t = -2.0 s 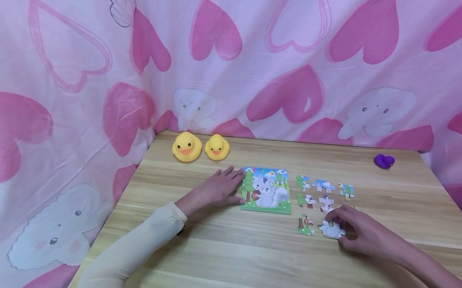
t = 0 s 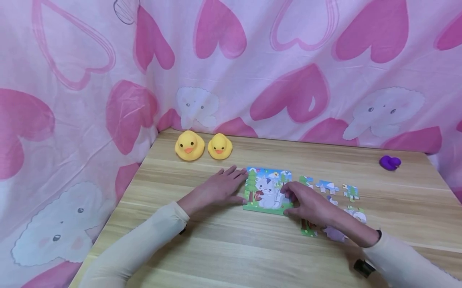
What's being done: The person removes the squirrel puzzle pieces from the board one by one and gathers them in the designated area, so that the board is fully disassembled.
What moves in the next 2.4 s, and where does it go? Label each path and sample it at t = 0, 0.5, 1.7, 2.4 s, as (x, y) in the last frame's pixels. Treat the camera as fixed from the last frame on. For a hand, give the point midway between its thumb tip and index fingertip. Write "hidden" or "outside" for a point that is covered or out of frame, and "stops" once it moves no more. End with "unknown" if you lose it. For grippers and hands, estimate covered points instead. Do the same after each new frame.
green and white corner puzzle piece: (285, 205) (285, 203) (327, 214) (365, 238)
right hand: (284, 204) (284, 203) (329, 216) (367, 240)

